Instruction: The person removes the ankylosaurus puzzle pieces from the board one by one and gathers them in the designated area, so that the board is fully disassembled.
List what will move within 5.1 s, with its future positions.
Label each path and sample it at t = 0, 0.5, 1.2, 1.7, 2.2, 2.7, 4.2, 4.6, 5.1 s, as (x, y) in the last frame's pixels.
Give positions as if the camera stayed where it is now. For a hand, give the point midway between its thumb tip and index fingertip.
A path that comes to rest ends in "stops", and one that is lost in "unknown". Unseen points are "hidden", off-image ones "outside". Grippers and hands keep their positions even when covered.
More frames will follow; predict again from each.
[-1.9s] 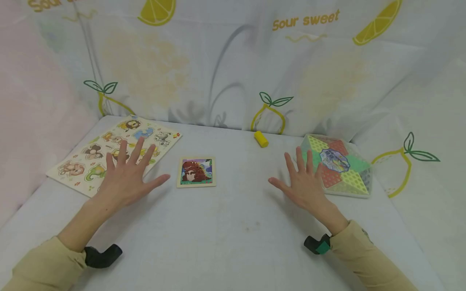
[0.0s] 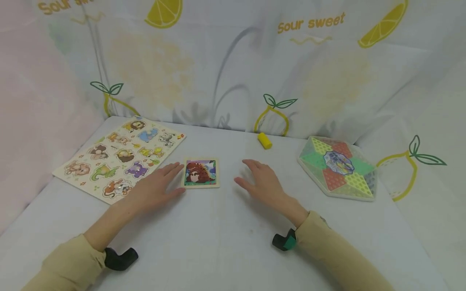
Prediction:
pink and red-brown corner puzzle piece: (191, 164) (191, 164) (191, 166) (190, 164) (191, 164) (191, 162) (213, 158) (218, 159) (222, 159)
left hand: (178, 177) (187, 189) stops
right hand: (236, 170) (198, 163) (185, 164) (186, 164) (185, 162) (185, 163) (207, 157) (212, 157) (217, 157)

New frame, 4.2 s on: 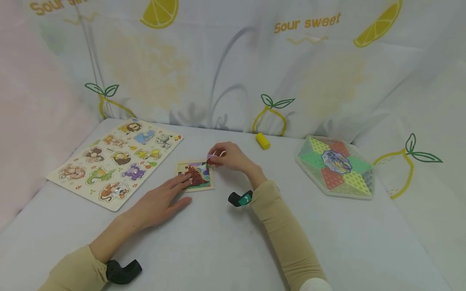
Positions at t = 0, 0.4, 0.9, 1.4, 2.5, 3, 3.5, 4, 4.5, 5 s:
pink and red-brown corner puzzle piece: (211, 159) (217, 160) (221, 160) (223, 163) stops
right hand: (205, 158) (210, 158) (216, 158) (218, 160) (218, 160) (218, 158) (218, 156) (214, 155) (207, 155) (202, 158)

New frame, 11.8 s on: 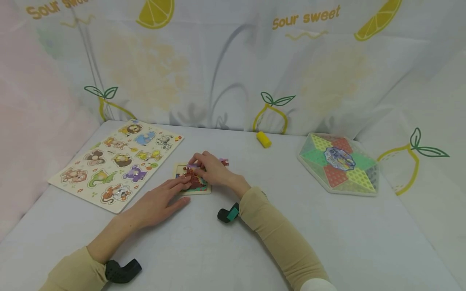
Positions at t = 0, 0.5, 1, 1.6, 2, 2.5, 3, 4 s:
purple and red-brown edge puzzle piece: (191, 168) (191, 168) (191, 168) (191, 168) (191, 168) (192, 167) (210, 161) (237, 160)
right hand: (187, 168) (187, 168) (186, 168) (186, 168) (187, 169) (188, 168) (207, 161) (235, 158)

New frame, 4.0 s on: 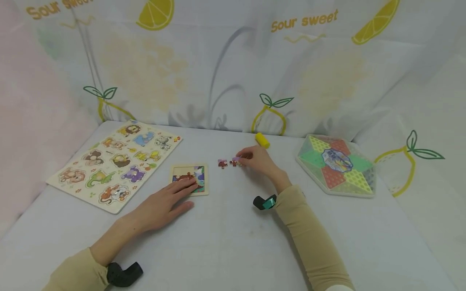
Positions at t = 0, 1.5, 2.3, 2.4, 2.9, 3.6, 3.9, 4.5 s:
right hand: (234, 159) (233, 160) (236, 161) (236, 162) (236, 161) (234, 158) (220, 155) (195, 168)

